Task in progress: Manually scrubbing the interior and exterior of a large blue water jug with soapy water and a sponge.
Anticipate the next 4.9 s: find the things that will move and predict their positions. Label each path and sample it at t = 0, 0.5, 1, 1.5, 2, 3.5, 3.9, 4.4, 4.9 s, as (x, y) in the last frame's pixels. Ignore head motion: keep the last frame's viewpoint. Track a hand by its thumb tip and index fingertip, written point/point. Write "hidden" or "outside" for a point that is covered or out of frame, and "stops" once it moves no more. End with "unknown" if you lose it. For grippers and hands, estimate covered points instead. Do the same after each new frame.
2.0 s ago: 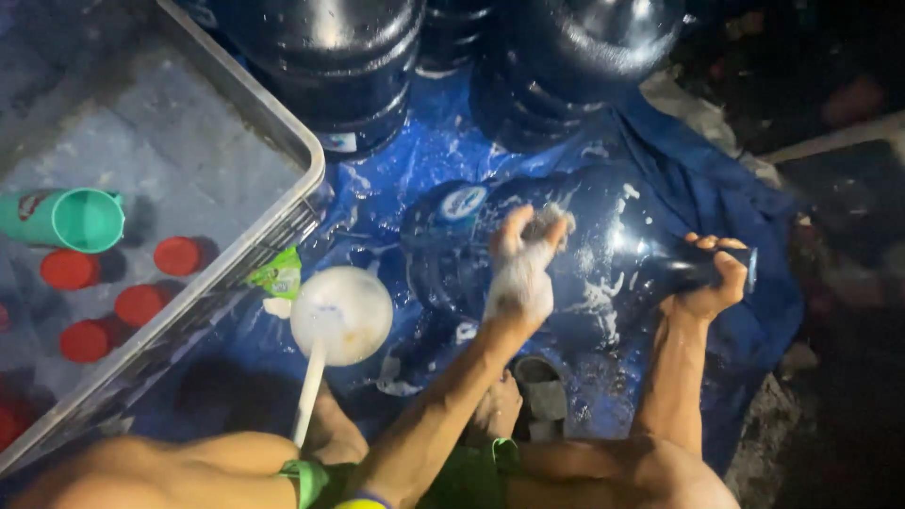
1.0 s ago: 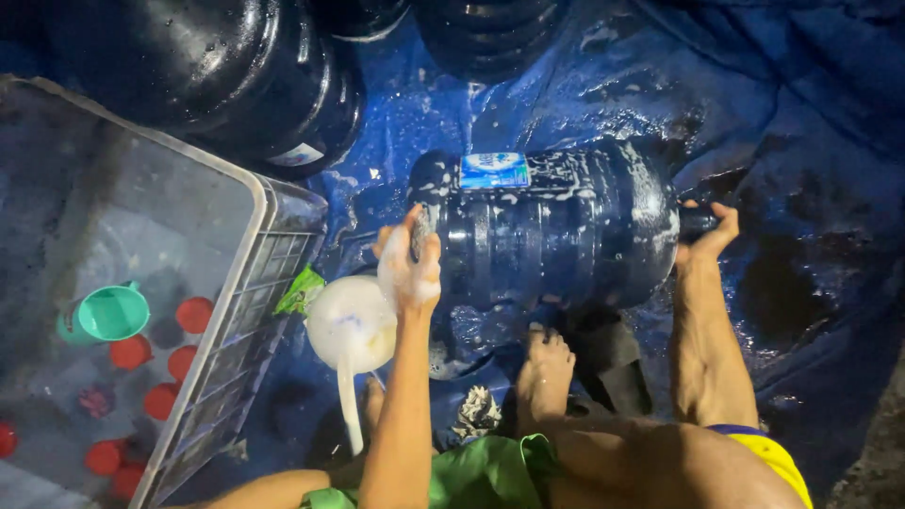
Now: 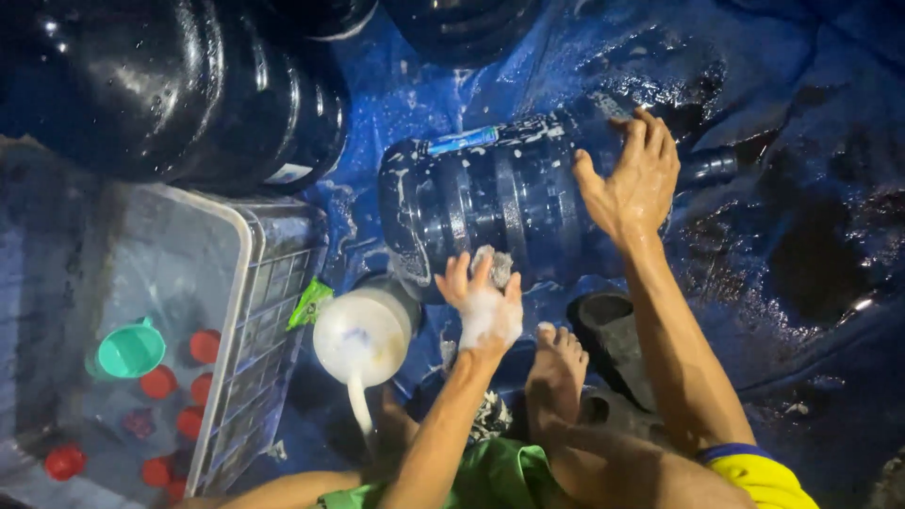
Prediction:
large blue water jug: (530, 201) (532, 198) (530, 205) (528, 210) (525, 209) (532, 222) (527, 222) stops
soapy gray scrubbing sponge: (492, 266) (488, 234) (476, 191) (480, 225) (493, 259) (448, 262) (448, 264) (443, 248) (401, 224)
left hand: (518, 272)/(489, 252) (504, 241)/(489, 219) (489, 202)/(475, 186) (498, 226)/(484, 205) (513, 271)/(494, 241) (456, 281)/(443, 243) (462, 299)/(444, 249) (459, 260)/(434, 231) (413, 229)/(398, 215)
right hand: (578, 156)/(617, 127) (582, 167)/(620, 136) (584, 177)/(620, 146) (588, 184)/(621, 154) (588, 180)/(623, 148) (553, 215)/(579, 162) (554, 213)/(581, 163) (552, 222)/(582, 168) (519, 218)/(530, 174)

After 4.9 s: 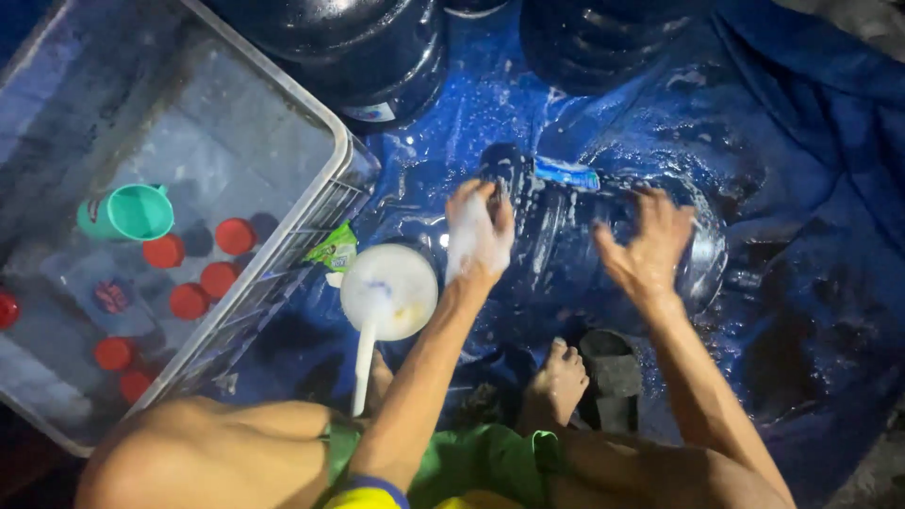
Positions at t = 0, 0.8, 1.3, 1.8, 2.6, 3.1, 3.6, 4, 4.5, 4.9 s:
large blue water jug: (597, 238) (588, 248) (584, 259) (590, 264) (593, 266) (589, 250) (591, 263) stops
soapy gray scrubbing sponge: (493, 198) (511, 166) (489, 168) (488, 204) (486, 197) (493, 224) (486, 221) (489, 240) (479, 196) (505, 172)
left hand: (504, 206)/(492, 190) (526, 183)/(509, 157) (487, 183)/(487, 161) (500, 205)/(498, 179) (496, 187)/(493, 177) (507, 228)/(500, 200) (507, 222)/(494, 199) (510, 248)/(503, 215) (488, 212)/(479, 188) (522, 174)/(513, 180)
right hand: (598, 232)/(624, 197) (555, 243)/(567, 209) (552, 267)/(558, 227) (559, 258)/(559, 225) (563, 265)/(560, 237) (561, 264)/(558, 237) (565, 257)/(560, 236) (565, 253)/(561, 235) (566, 252)/(562, 233) (566, 246)/(563, 228)

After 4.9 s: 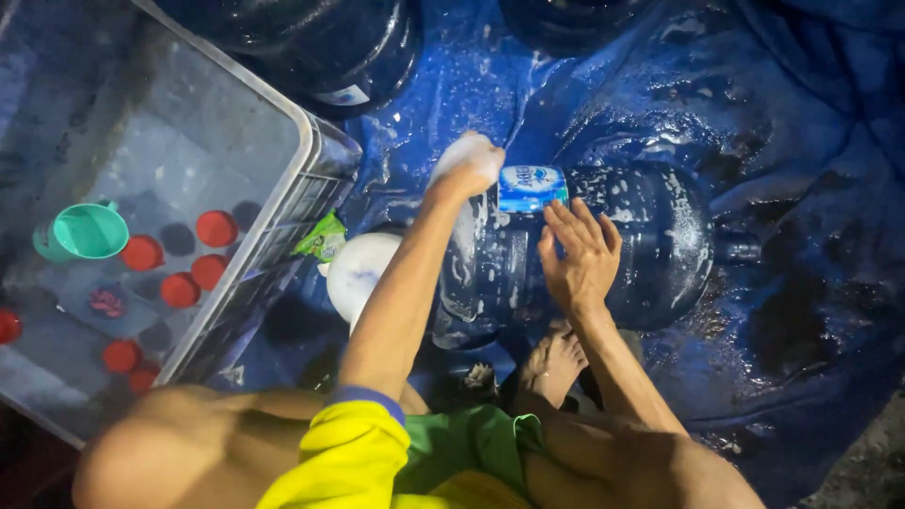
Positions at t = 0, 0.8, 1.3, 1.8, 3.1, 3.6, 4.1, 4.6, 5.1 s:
large blue water jug: (573, 249) (588, 210) (594, 201) (587, 199) (590, 185) (593, 199) (592, 202) (594, 200) (586, 172)
soapy gray scrubbing sponge: (482, 153) (489, 237) (488, 283) (483, 265) (487, 247) (494, 135) (515, 226) (547, 111) (537, 233)
left hand: (500, 153)/(492, 160) (535, 236)/(495, 189) (538, 294)/(505, 242) (529, 269)/(497, 227) (495, 268)/(489, 240) (506, 146)/(502, 127) (520, 246)/(513, 235) (559, 133)/(555, 120) (526, 253)/(536, 229)
right hand: (549, 229)/(545, 210) (551, 172)/(552, 154) (569, 144)/(581, 147) (553, 105)/(556, 103) (550, 107)/(546, 107) (553, 122)/(549, 123) (628, 136)/(624, 113) (640, 161)/(643, 135) (631, 100)/(631, 86)

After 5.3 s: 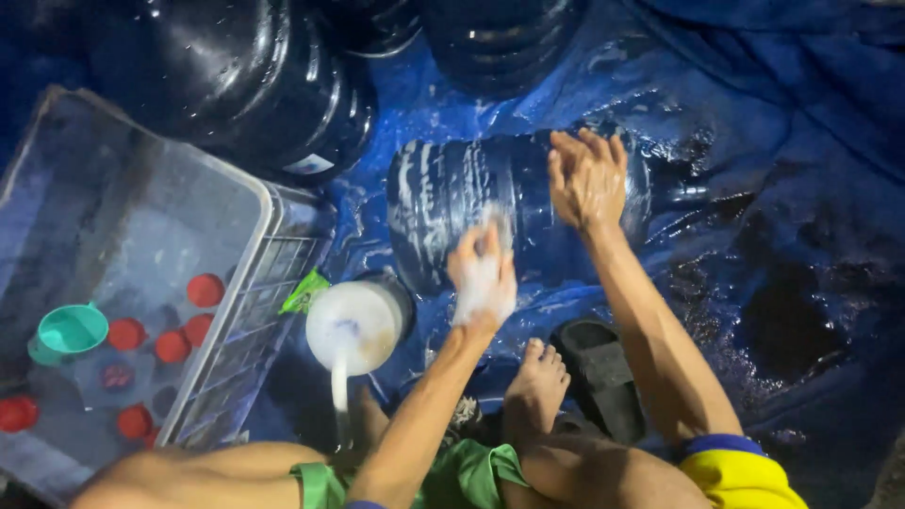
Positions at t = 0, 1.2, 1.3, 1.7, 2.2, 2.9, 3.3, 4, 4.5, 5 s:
large blue water jug: (523, 209) (525, 210) (523, 218) (527, 220) (523, 218) (527, 232) (529, 247) (510, 217) (504, 253) (506, 226)
soapy gray scrubbing sponge: (493, 226) (522, 164) (514, 165) (516, 164) (535, 261) (526, 185) (484, 190) (482, 275) (449, 199) (463, 243)
left hand: (508, 253)/(496, 221) (540, 181)/(524, 161) (537, 174)/(520, 158) (530, 170)/(521, 148) (546, 273)/(534, 253) (542, 204)/(529, 170) (487, 207)/(484, 174) (493, 300)/(488, 256) (448, 205)/(473, 211) (478, 265)/(479, 229)
right hand: (553, 149)/(553, 133) (560, 154)/(555, 147) (562, 151)/(556, 147) (560, 154)/(555, 148) (559, 148)/(554, 143) (676, 180)/(697, 199) (699, 192)/(698, 187) (684, 169)/(706, 175) (671, 228)/(696, 212) (668, 178)/(691, 176)

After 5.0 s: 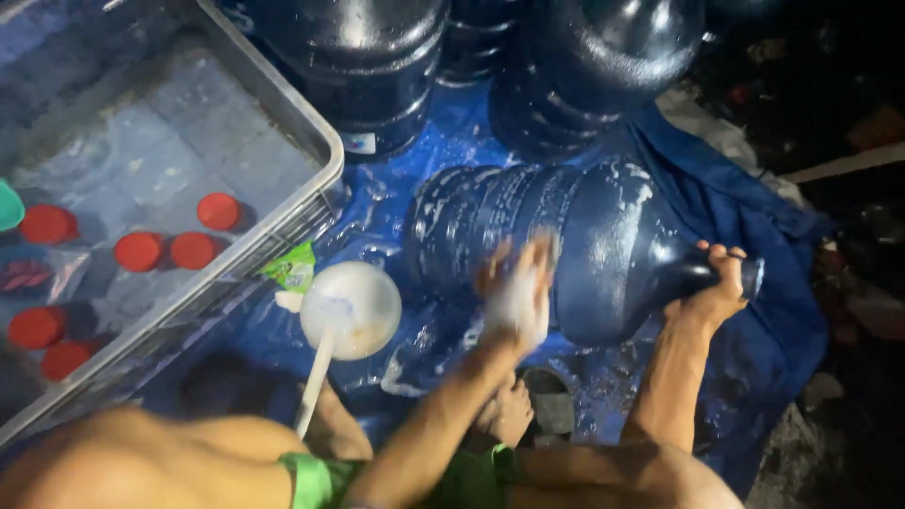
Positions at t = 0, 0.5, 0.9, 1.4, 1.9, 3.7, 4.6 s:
large blue water jug: (563, 252) (566, 231) (575, 263) (587, 250) (593, 249) (593, 273) (597, 251)
soapy gray scrubbing sponge: (539, 252) (525, 276) (557, 198) (554, 313) (499, 269) (367, 288) (541, 271)
left hand: (549, 273)/(556, 245) (523, 275)/(521, 264) (557, 212)/(567, 202) (519, 398)/(552, 313) (499, 284)/(501, 265) (382, 280)/(370, 277) (538, 286)/(548, 248)
right hand: (715, 253)/(732, 256) (717, 243)/(726, 235) (741, 243)/(743, 246) (761, 246)/(755, 257) (759, 246)/(755, 254) (787, 259)/(761, 268) (763, 237)/(764, 244)

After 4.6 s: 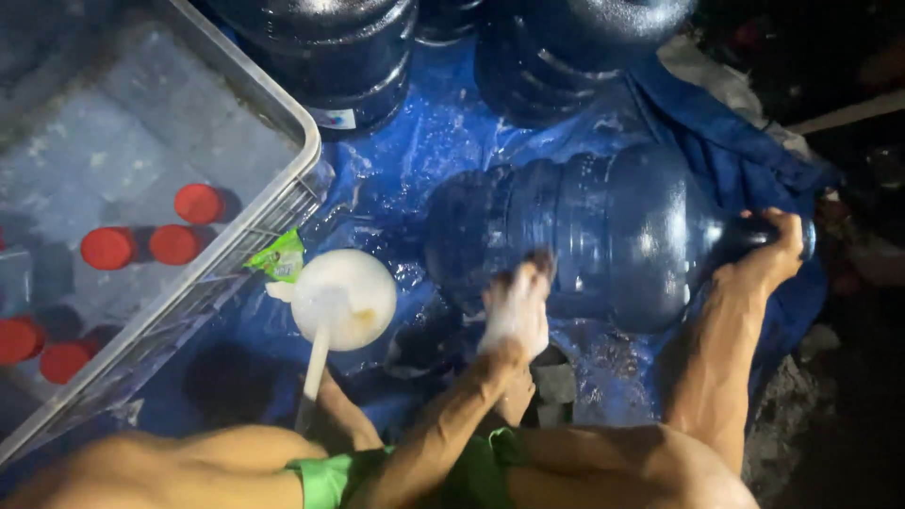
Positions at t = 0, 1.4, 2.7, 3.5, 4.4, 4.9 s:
large blue water jug: (594, 238) (588, 247) (588, 267) (584, 259) stops
soapy gray scrubbing sponge: (537, 266) (510, 209) (491, 244) (487, 270) (508, 225) (508, 256)
left hand: (535, 281)/(543, 242) (510, 246)/(522, 210) (505, 238)/(507, 223) (508, 283)/(514, 273) (530, 247)/(531, 244) (533, 263)/(533, 262)
right hand: (768, 217)/(768, 224) (759, 238)/(761, 249) (749, 234)/(760, 239) (758, 240)/(767, 247) (760, 241)/(762, 253) (756, 240)/(760, 250)

